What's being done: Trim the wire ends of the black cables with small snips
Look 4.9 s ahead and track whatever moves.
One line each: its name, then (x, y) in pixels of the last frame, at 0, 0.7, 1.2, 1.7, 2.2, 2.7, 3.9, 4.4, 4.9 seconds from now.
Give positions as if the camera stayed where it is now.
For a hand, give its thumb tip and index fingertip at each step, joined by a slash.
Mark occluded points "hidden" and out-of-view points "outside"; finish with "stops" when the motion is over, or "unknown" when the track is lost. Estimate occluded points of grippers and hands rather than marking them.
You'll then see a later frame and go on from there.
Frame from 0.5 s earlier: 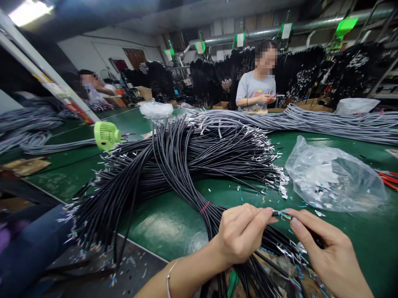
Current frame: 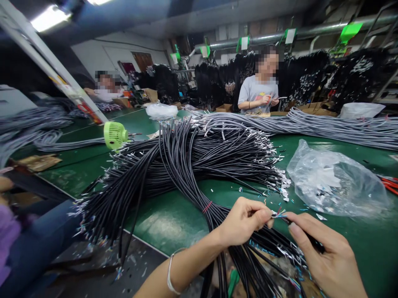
small black snips: (312, 240) (315, 234) (305, 214) (357, 198) (322, 229) (306, 215) (319, 224) (306, 229) (300, 228)
black cable with colored wire ends: (261, 214) (263, 221) (265, 218) (262, 217) (265, 220) (267, 225) (262, 233) (257, 209) (257, 209)
left hand: (278, 211)/(270, 233) (283, 221)/(281, 236) (283, 219)/(280, 222) (278, 215)/(279, 231) (281, 221)/(281, 226) (286, 226)/(281, 241) (275, 236)/(273, 244) (270, 216)/(274, 206) (266, 208)/(272, 214)
right hand: (290, 229)/(280, 217) (288, 225)/(290, 227) (287, 218)/(287, 221) (328, 193)/(324, 194) (294, 221)/(292, 225) (287, 221)/(285, 226) (299, 216)/(294, 212) (290, 220)/(282, 213) (283, 220)/(276, 211)

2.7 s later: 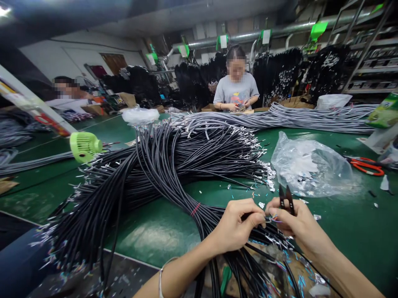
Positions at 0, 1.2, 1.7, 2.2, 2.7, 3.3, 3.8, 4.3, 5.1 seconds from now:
small black snips: (286, 201) (297, 207) (286, 214) (282, 214) (281, 220) (279, 213) (278, 220) (272, 209) (276, 217)
black cable with colored wire ends: (252, 216) (249, 225) (243, 203) (243, 202) (240, 200) (237, 200) (239, 205) (236, 202) (241, 205)
left hand: (267, 215)/(265, 229) (261, 225)/(260, 233) (255, 208)/(258, 197) (251, 201)/(258, 205) (253, 196)/(254, 201) (252, 200)/(249, 199) (249, 202)/(252, 204) (250, 202)/(250, 203) (246, 203)/(245, 210)
right hand: (269, 209)/(269, 214) (280, 203)/(276, 200) (272, 208)/(264, 203) (266, 209)/(259, 202) (267, 212)/(255, 200) (262, 204)/(257, 191) (262, 213)/(255, 198) (259, 208)/(255, 190) (258, 208)/(252, 204)

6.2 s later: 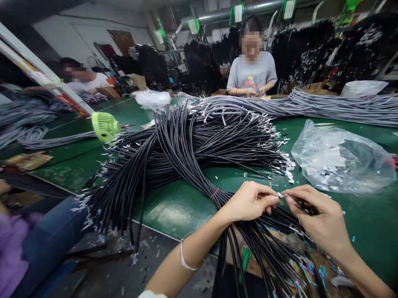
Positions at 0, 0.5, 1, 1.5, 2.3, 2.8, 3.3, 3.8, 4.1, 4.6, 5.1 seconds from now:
small black snips: (305, 206) (311, 210) (310, 205) (299, 207) (306, 195) (300, 199) (304, 203) (305, 203) (322, 199) (302, 245) (313, 208)
black cable with colored wire ends: (266, 195) (268, 198) (266, 193) (269, 199) (270, 197) (262, 188) (264, 190) (265, 191) (268, 199) hidden hidden
black cable with colored wire ends: hidden hidden hidden hidden hidden hidden hidden hidden hidden (282, 227) (267, 199)
left hand: (282, 199)/(283, 208) (286, 205)/(281, 209) (284, 194)/(276, 202) (280, 197)/(278, 204) (279, 195)/(281, 201) (277, 185)/(276, 190) (280, 190)/(278, 191) (280, 188)/(279, 197) (287, 196)/(278, 213) (285, 220)/(282, 228) (286, 205)/(279, 206)
right hand: (289, 201)/(283, 196) (292, 200)/(288, 192) (289, 196)/(290, 178) (288, 204)/(283, 187) (287, 188)/(285, 194) (286, 192)/(280, 181) (285, 194)/(277, 186) (286, 195)/(281, 188) (300, 199)/(292, 190) (309, 233)/(289, 231) (286, 211)/(286, 217)

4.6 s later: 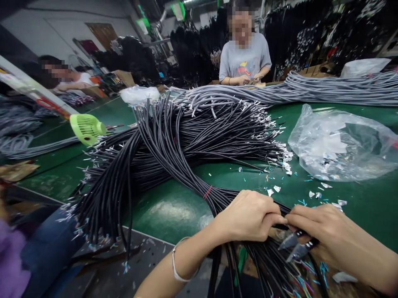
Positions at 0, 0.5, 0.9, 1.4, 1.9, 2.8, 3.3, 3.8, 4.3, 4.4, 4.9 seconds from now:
small black snips: (301, 243) (313, 204) (365, 168) (307, 200) (304, 193) (298, 190) (304, 198) (296, 201) stops
black cable with colored wire ends: (279, 225) (261, 197) (261, 187) (261, 192) (259, 189) (255, 197) (251, 190) stops
left hand: (281, 218)/(278, 226) (281, 203)/(274, 204) (274, 190)/(278, 184) (276, 194)/(278, 193) (279, 190)/(279, 192) (263, 191)/(263, 202) (258, 187)/(259, 193) (256, 187)/(258, 193) stops
right hand: (309, 230)/(286, 229) (281, 210)/(283, 215) (339, 163)/(338, 161) (285, 192)/(281, 192) (282, 186)/(278, 185) (275, 186)/(281, 202) (279, 192)/(275, 186) (275, 192)/(264, 187) (274, 191)/(265, 191) stops

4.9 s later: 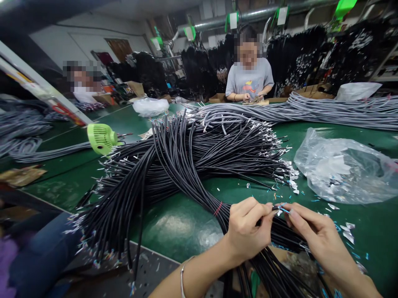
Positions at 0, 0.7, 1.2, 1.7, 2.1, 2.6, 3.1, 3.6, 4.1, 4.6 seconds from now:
small black snips: (308, 226) (309, 225) (310, 224) (313, 219) (311, 211) (309, 214) (320, 213) (333, 208) (320, 225) (349, 185)
left hand: (270, 208)/(271, 217) (270, 208)/(274, 214) (276, 205)/(279, 212) (286, 216)/(285, 219) (288, 216)/(289, 219) (288, 215)/(287, 220) (288, 216)/(286, 221) (284, 212)/(285, 228) (287, 216)/(285, 225) (284, 210)/(280, 213)
right hand: (287, 213)/(277, 213) (285, 213)/(277, 206) (291, 213)/(282, 204) (291, 211)/(292, 213) (292, 212)/(290, 215) (292, 212)/(293, 219) (294, 211)/(296, 214) (328, 202)/(324, 204) (304, 221)/(297, 225) (334, 185)/(330, 180)

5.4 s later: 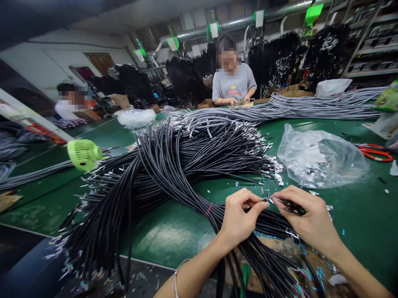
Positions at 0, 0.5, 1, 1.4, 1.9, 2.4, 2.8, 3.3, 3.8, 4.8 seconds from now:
small black snips: (294, 208) (293, 207) (292, 207) (291, 205) (290, 200) (293, 208) (285, 196) (290, 207) stops
black cable with colored wire ends: (253, 204) (254, 206) (253, 205) (255, 206) (254, 203) (255, 204) (252, 197) (249, 197) (250, 199) (250, 200)
left hand: (267, 203)/(264, 207) (268, 204)/(263, 208) (266, 201)/(263, 205) (268, 204)/(264, 210) (263, 199)/(266, 209) (265, 203)/(268, 206) (264, 198)/(266, 193) (261, 197)/(263, 193) (260, 198)/(263, 193) (259, 198)/(260, 198)
right hand: (278, 203)/(272, 201) (278, 204)/(272, 202) (276, 203)/(270, 202) (274, 200)/(271, 198) (272, 198)/(268, 198) (277, 204)/(271, 202) (270, 196)/(265, 194) (270, 198)/(262, 193) stops

